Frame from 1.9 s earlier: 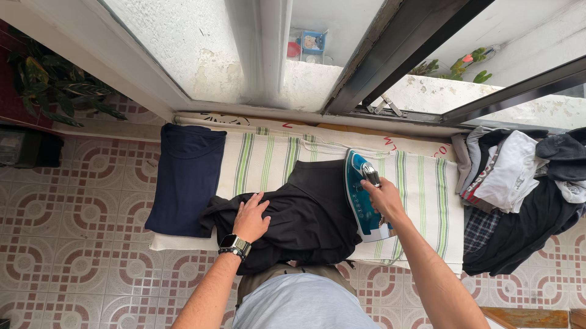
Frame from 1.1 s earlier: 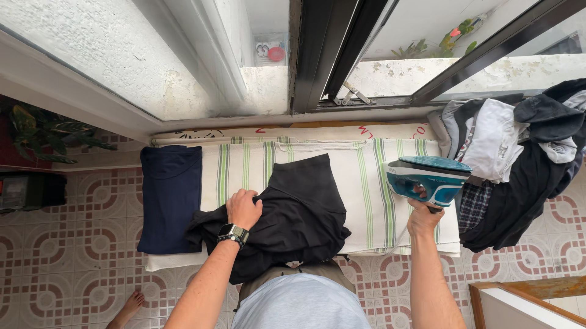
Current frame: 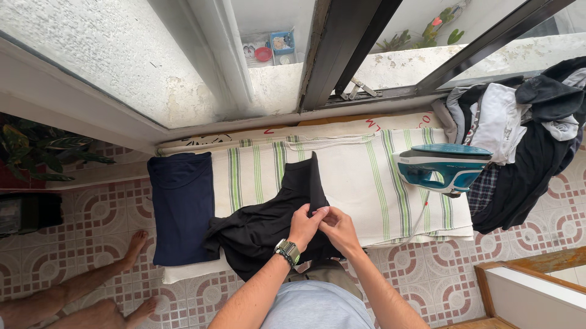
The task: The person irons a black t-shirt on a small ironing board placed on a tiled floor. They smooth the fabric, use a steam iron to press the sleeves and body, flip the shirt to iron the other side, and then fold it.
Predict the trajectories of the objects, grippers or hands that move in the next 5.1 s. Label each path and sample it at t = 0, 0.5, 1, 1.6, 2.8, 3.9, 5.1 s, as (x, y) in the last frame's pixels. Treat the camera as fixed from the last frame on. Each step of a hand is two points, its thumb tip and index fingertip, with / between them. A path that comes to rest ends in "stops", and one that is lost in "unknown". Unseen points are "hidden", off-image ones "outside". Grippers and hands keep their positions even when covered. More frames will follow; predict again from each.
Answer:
teal and white steam iron: (441, 168) (441, 168) (441, 168) (441, 168) (441, 168) (441, 168) (427, 153)
black t-shirt: (273, 222) (263, 240) (266, 257) (254, 308) (265, 196) (283, 198) (275, 200)
left hand: (325, 209)/(318, 214) (310, 236)/(323, 223) (241, 290)/(245, 251) outside (356, 150)/(361, 145) (315, 135)/(309, 133) (302, 145)/(303, 134)
right hand: (320, 221)/(318, 215) (324, 229)/(298, 209) (324, 283)/(323, 275) (367, 312)/(371, 301) (350, 194)/(346, 204) (373, 164)/(379, 165) (427, 161)/(433, 162)

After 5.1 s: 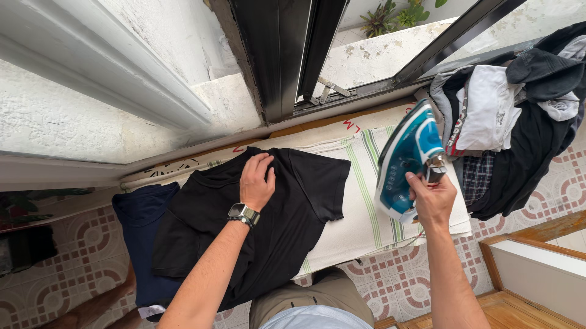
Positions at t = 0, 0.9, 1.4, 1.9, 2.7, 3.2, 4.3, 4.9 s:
teal and white steam iron: (410, 163) (345, 207) (333, 203) (329, 199) (339, 215) (329, 200) (350, 205) (316, 183)
left hand: (270, 170)/(270, 158) (268, 160)/(259, 155) (264, 153)/(257, 148) (261, 155)/(253, 150) (260, 155)/(251, 150) (261, 152)/(251, 147) (260, 154)/(251, 149) (256, 151)/(251, 152)
right hand: (409, 176)/(417, 176) (347, 192)/(349, 201) (328, 193)/(334, 201) (321, 194)/(329, 201) (333, 210)/(339, 217) (322, 194)/(329, 202) (356, 190)/(357, 199) (310, 177)/(317, 184)

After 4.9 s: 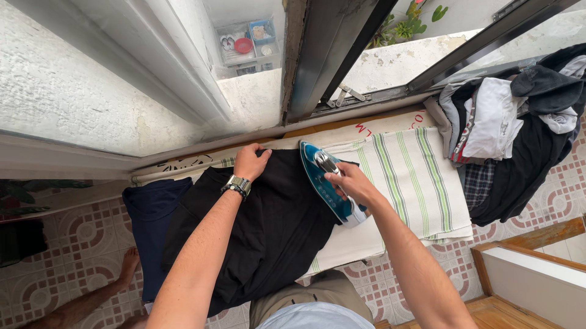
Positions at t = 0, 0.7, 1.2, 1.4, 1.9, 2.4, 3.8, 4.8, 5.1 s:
teal and white steam iron: (330, 182) (361, 233) (330, 177) (340, 187) (368, 212) (356, 219) (361, 200) (356, 212) (371, 217)
left hand: (269, 149)/(263, 149) (270, 146)/(264, 146) (268, 146)/(262, 146) (268, 146)/(261, 147) (270, 147)/(262, 146) (270, 147)/(263, 145) (269, 145)/(262, 145) (319, 208)/(304, 209) (306, 240)/(310, 238)
right hand: (326, 175)/(333, 182) (358, 230)/(364, 236) (323, 170)/(327, 176) (335, 179)/(338, 185) (370, 206)/(374, 213) (353, 216)/(357, 222) (361, 190)/(363, 197) (354, 210)/(357, 213) (369, 216)/(372, 219)

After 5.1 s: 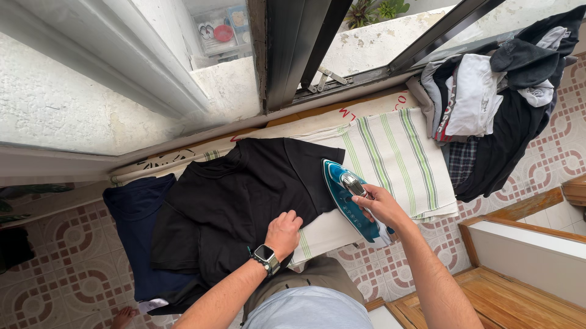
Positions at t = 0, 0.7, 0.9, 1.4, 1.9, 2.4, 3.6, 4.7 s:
teal and white steam iron: (356, 201) (347, 212) (342, 225) (339, 234) (339, 237) (318, 184) (332, 226) (333, 232)
left hand: (294, 229)/(298, 227) (284, 229)/(290, 223) (283, 227)/(290, 220) (280, 227)/(287, 220) stops
right hand: (353, 200)/(357, 203) (344, 199)/(348, 204) (339, 215)/(343, 219) (337, 221)/(343, 228) (338, 226)/(341, 231) (313, 173)/(320, 177) (334, 216)/(339, 223) (333, 218)/(337, 224)

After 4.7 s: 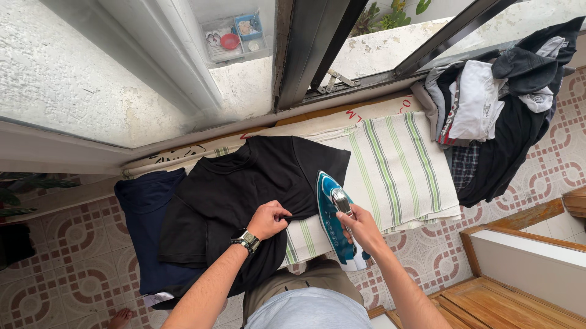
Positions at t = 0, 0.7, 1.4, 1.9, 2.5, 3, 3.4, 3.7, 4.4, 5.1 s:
teal and white steam iron: (342, 218) (323, 167) (363, 184) (421, 143) (419, 151) (426, 149) stops
black t-shirt: (241, 207) (243, 205) (241, 204) (242, 205) (245, 216) (248, 216) (255, 253) (274, 323) outside (283, 207)
left hand: (284, 221)/(289, 216) (284, 219)/(289, 214) (285, 218)/(290, 214) (281, 221)/(285, 216) (196, 188)/(189, 179) (204, 190)/(196, 190) outside outside outside (232, 273)/(213, 272)
right hand: (339, 212)/(343, 219) (315, 159)/(320, 165) (366, 175)/(367, 180) (418, 171)/(429, 159) (416, 177)/(422, 168) (310, 188)/(306, 180) (283, 201)/(273, 193) outside outside (352, 234)/(360, 228)

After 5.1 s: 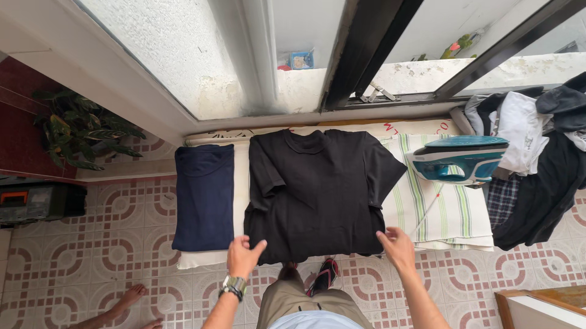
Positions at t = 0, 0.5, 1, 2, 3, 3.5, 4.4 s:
left hand: (264, 243)/(247, 239) (254, 267)/(247, 272) (245, 190)/(244, 192) (250, 168)/(238, 153) (272, 137)/(269, 136) (258, 229)/(251, 231) (244, 260)/(240, 263)
right hand: (380, 231)/(388, 229) (392, 248)/(397, 252) (398, 196)/(401, 201) (386, 150)/(385, 141) (370, 138)/(374, 134) (405, 220)/(407, 222) (401, 247)/(400, 244)

